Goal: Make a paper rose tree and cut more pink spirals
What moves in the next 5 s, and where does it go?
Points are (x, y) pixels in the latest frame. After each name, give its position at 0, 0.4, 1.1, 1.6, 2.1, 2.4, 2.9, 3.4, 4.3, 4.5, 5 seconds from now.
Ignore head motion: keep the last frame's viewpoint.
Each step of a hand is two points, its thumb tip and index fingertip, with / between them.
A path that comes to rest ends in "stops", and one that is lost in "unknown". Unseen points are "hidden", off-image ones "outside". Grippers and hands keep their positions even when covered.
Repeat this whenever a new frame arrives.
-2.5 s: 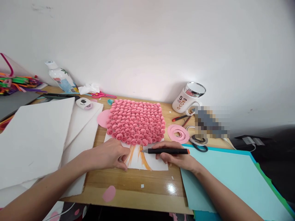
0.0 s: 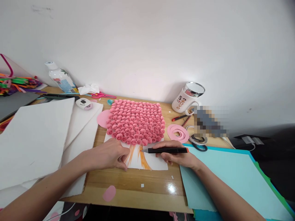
black marker with orange end: (165, 150) (165, 155) (164, 153) (166, 157) (166, 172) (156, 177) (150, 175) (146, 172) (145, 177) (152, 172) (149, 173)
left hand: (125, 170)/(118, 165) (125, 170)/(119, 164) (125, 170)/(119, 165) (125, 171)/(118, 164) (125, 169)/(118, 166) (127, 169)/(126, 160) (130, 168)/(134, 154) (129, 168)/(133, 152) (129, 163)/(126, 151) (128, 165)/(121, 155) (127, 165)/(119, 157)
right hand: (161, 156)/(152, 149) (162, 163)/(153, 156) (160, 157)/(151, 147) (159, 161)/(152, 154) (154, 169)/(150, 160) (148, 170)/(147, 161) (144, 167)/(142, 160) (142, 165)/(140, 157) (142, 167)/(141, 159) stops

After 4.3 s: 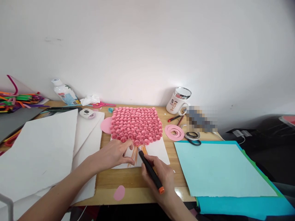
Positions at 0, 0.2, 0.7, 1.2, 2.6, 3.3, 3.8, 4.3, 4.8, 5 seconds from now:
black marker with orange end: (151, 171) (156, 166) (154, 168) (154, 172) (159, 179) (154, 188) (155, 192) (157, 191) (159, 186) (162, 184)
left hand: (135, 161)/(131, 152) (135, 163)/(127, 156) (134, 164)/(125, 158) (134, 165)/(125, 159) (133, 165)/(123, 161) (133, 165)/(122, 163) (134, 165)/(122, 163) (132, 168)/(122, 163) stops
right hand: (148, 163)/(145, 157) (149, 162)/(147, 156) (149, 162)/(146, 156) (150, 165)/(147, 160) (153, 175)/(149, 167) (152, 177)/(146, 169) (152, 182)/(148, 174) (153, 181)/(148, 174) (154, 178)/(150, 171) (154, 179)/(150, 170)

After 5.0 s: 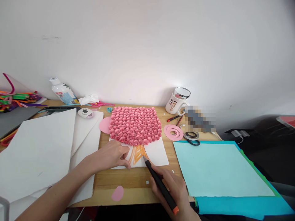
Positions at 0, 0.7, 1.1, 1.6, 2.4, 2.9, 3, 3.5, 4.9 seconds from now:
black marker with orange end: (160, 185) (151, 187) (155, 170) (154, 166) (159, 169) (159, 168) (159, 166) (156, 167) (157, 166)
left hand: (131, 168)/(120, 164) (131, 169)/(119, 163) (132, 171)/(119, 161) (131, 175)/(119, 161) stops
right hand: (153, 180)/(149, 171) (146, 181)/(142, 169) (150, 171)/(143, 163) (151, 165)/(145, 158) (154, 169)/(149, 160) (154, 166)/(149, 158) (154, 165)/(150, 157) (152, 164)/(148, 154) (152, 167)/(147, 158)

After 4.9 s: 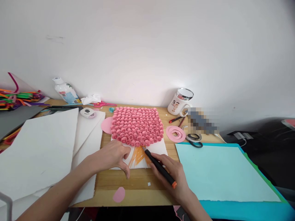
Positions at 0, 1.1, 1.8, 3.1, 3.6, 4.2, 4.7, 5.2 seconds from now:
black marker with orange end: (159, 168) (158, 174) (156, 180) (157, 180) (157, 186) (157, 184) (158, 166) (161, 167)
left hand: (132, 176)/(120, 162) (133, 176)/(120, 162) (132, 178)/(120, 161) (135, 153)/(121, 158) stops
right hand: (154, 168)/(149, 159) (155, 171)/(149, 162) (152, 177)/(145, 168) (151, 184)/(144, 173) (150, 187)/(144, 176) (151, 185)/(144, 174) (153, 168)/(147, 160) (155, 171)/(149, 163)

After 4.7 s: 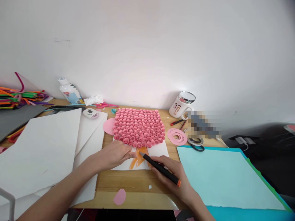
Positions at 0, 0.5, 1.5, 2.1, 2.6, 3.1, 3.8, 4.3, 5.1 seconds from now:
black marker with orange end: (160, 168) (162, 169) (161, 185) (163, 175) (162, 184) (163, 176) (163, 175) (166, 179) (171, 179)
right hand: (155, 170)/(149, 161) (157, 173)/(150, 165) (155, 189)/(148, 178) (157, 182)/(150, 172) (156, 186)/(150, 176) (156, 181)/(150, 172) (157, 181)/(150, 173) (158, 183)/(151, 175) (164, 180)/(158, 173)

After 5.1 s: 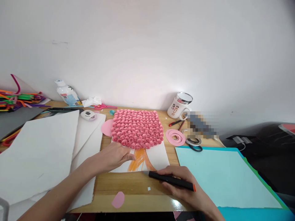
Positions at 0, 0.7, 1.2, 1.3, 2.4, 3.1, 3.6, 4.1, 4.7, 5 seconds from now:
black marker with orange end: (170, 180) (174, 182) (177, 193) (177, 186) (169, 203) (170, 202) (168, 203) (153, 202) (154, 202) (149, 203)
left hand: (136, 155)/(122, 161) (136, 156)/(122, 161) (130, 176)/(120, 166) (131, 175)/(122, 167) (132, 175)/(124, 167) stops
right hand: (163, 181)/(157, 174) (165, 185)/(161, 177) (168, 186)/(167, 177) (170, 180)/(169, 172) (162, 191)/(161, 182) (163, 190)/(163, 182) (162, 191)/(162, 183) (153, 193)/(150, 185) stops

